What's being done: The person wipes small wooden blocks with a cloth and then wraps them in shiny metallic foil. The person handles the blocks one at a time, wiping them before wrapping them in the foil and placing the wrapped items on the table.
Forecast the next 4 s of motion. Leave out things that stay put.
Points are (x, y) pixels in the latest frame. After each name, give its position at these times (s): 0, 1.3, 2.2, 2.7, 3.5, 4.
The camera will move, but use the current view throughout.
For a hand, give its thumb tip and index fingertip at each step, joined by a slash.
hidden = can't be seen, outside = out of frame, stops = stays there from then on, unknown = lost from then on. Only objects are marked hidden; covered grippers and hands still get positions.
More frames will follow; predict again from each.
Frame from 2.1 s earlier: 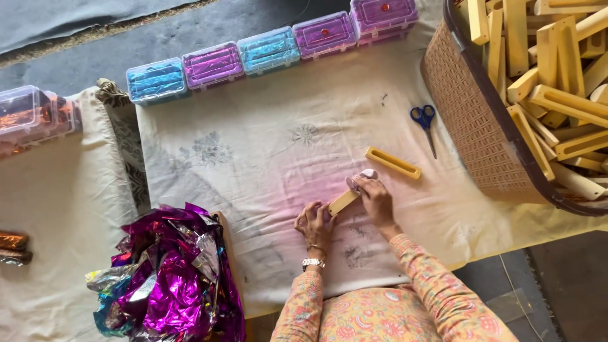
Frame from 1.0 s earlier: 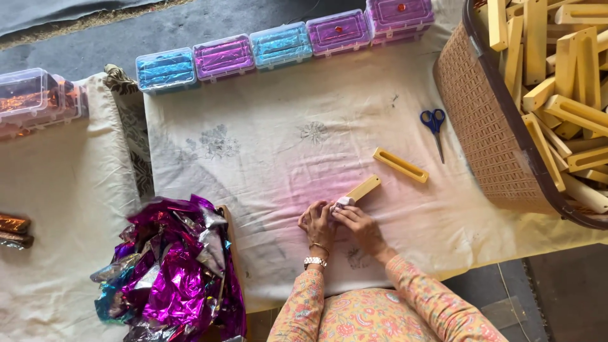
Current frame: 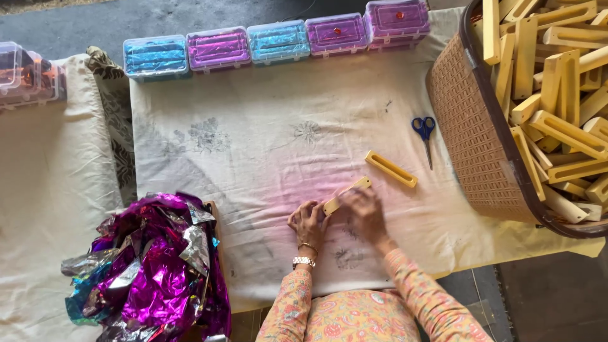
pale pink wiping cloth: (350, 196) (333, 209) (349, 187) (347, 194) (354, 186) (339, 201)
right hand: (357, 207)/(341, 195) (341, 220)/(329, 209) (349, 199)/(346, 186) (347, 207)/(330, 192) (363, 193)/(350, 186) (336, 216)/(328, 204)

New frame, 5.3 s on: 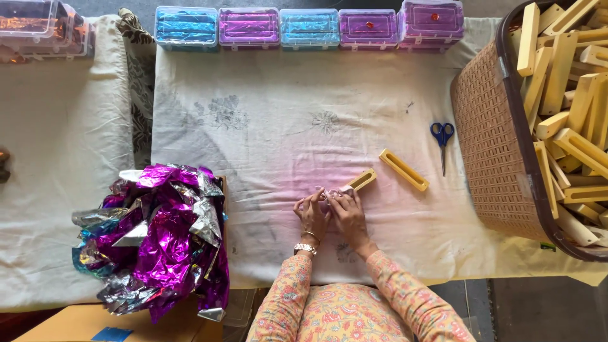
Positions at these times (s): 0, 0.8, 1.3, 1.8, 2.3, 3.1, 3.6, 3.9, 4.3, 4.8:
pale pink wiping cloth: (339, 195) (362, 177) (353, 185) (353, 184) (342, 194) (367, 178) (363, 182) (350, 193) (458, 145) (457, 169)
right hand: (333, 206)/(329, 195) (363, 181)/(361, 172) (355, 190)/(349, 183) (359, 191)/(353, 182) (350, 195)/(349, 187) (371, 185)/(367, 177) (373, 197)/(366, 185) (365, 207)/(351, 194) (459, 158)/(468, 148) (402, 175)/(409, 159)

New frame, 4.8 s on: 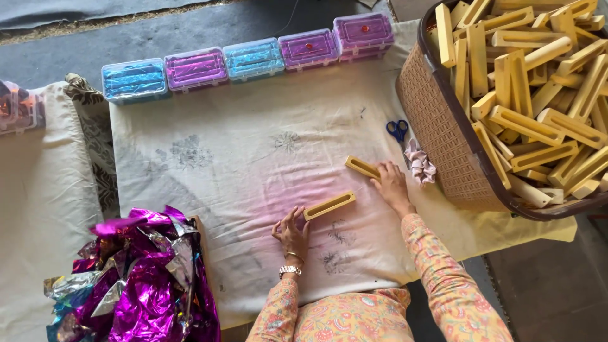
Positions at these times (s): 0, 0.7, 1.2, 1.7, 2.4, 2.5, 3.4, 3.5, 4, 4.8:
slotted wooden block: (369, 170) (330, 208) (326, 205) (324, 200) (318, 202) stops
magenta and silver foil sheet: (150, 295) (150, 295) (150, 295) (150, 295) (150, 295) (145, 315) (294, 232) (297, 233) (302, 242) (280, 228)
left hand: (311, 222)/(295, 207) (310, 221)/(308, 205) (307, 220)/(306, 204) (298, 202)/(297, 194) (112, 327)/outside (121, 328)/outside (282, 243)/(275, 233) (272, 238)/(245, 229) (282, 241)/(278, 235) (309, 242)/(296, 229)
right hand: (372, 180)/(375, 164) (339, 216)/(333, 195) (348, 205)/(340, 192) (347, 201)/(343, 189) (323, 184)/(323, 174) (302, 196)/(302, 187) (322, 216)/(317, 215) (324, 216)/(319, 217) (320, 220)/(325, 205) (320, 226)/(318, 225)

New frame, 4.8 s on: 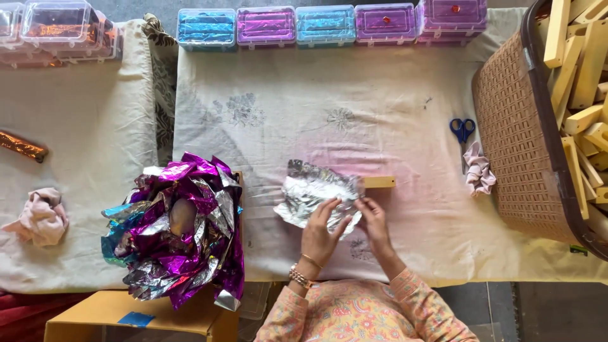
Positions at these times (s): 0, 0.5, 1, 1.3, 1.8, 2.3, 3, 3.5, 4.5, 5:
slotted wooden block: hidden hidden (404, 180) hidden hidden hidden (351, 207) (349, 204) hidden hidden
slotted wooden block: (371, 182) (365, 182) (406, 176) (355, 193) (356, 181) (348, 202) (352, 199) (350, 196) hidden hidden
magenta and silver foil sheet: (319, 197) (296, 187) (335, 177) (350, 176) (352, 184) (351, 179) (350, 180) (348, 176) (358, 198) (360, 202)
left hand: (346, 217)/(337, 201) (316, 208)/(317, 192) (348, 212)/(362, 196) (360, 222)/(370, 213) (334, 225)/(339, 210) (336, 211)/(333, 197) (341, 211)/(335, 192) (341, 212)/(334, 191) (344, 210)/(343, 203) (334, 204)/(334, 199)
right hand: (359, 204)/(357, 203) (367, 191)/(369, 168) (407, 190)/(416, 176) (364, 204)/(363, 186) (364, 193)/(362, 177) (358, 210)/(354, 193) (358, 211)/(357, 189) (366, 209)/(361, 190) (369, 212)/(371, 198) (371, 207)/(374, 194)

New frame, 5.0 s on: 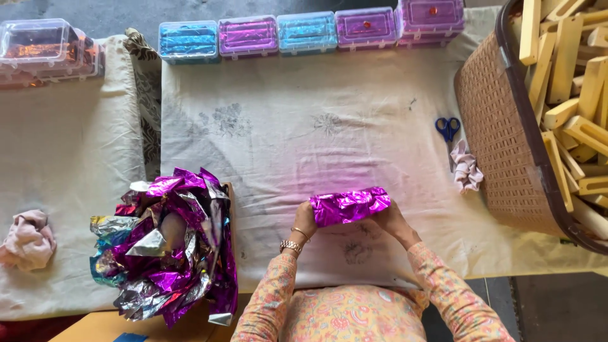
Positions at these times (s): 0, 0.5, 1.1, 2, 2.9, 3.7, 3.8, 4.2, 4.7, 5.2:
magenta and silver foil sheet: (350, 206) (348, 205) (351, 204) (341, 205) (345, 198) (344, 192) (345, 193) (342, 191) (341, 183) (341, 182)
left hand: (323, 211)/(323, 205) (322, 208)/(319, 207) (319, 206)/(318, 203) (318, 203)/(317, 201) (305, 196)/(302, 197) (330, 206)/(325, 202) (330, 206)/(324, 203) (330, 210)/(330, 194) (331, 204)/(330, 189) (333, 200)/(328, 188)
right hand: (360, 211)/(363, 198) (360, 216)/(361, 196) (365, 215)/(362, 196) (351, 221)/(355, 217) (355, 210)/(357, 208) (353, 207)/(355, 199) (354, 208)/(354, 198) (353, 208)/(346, 191) (353, 206)/(345, 186) (354, 208)/(348, 186)

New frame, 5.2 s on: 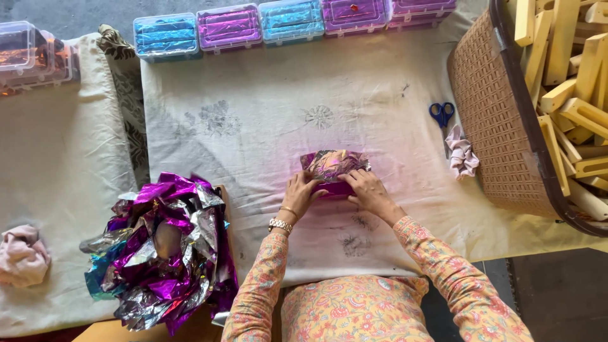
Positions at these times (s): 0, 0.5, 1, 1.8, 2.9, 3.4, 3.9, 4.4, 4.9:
magenta and silver foil sheet: (333, 174) (333, 174) (334, 179) (337, 180) (338, 185) (334, 184) (337, 183) (334, 181) (335, 186)
left hand: (327, 193)/(321, 180) (322, 185)/(305, 164) (317, 179)/(309, 173) (317, 181)/(312, 177) (310, 192)/(319, 185) (313, 185)/(316, 181) (311, 187)/(318, 180) (316, 193)/(319, 183) (314, 187)/(318, 182)
right hand: (348, 199)/(341, 177) (350, 195)/(345, 178) (346, 194)/(343, 177) (358, 177)/(359, 152) (365, 189)/(357, 181) (359, 182)/(355, 176) (361, 178)/(355, 174) (357, 185)/(352, 174) (356, 180)/(350, 174)

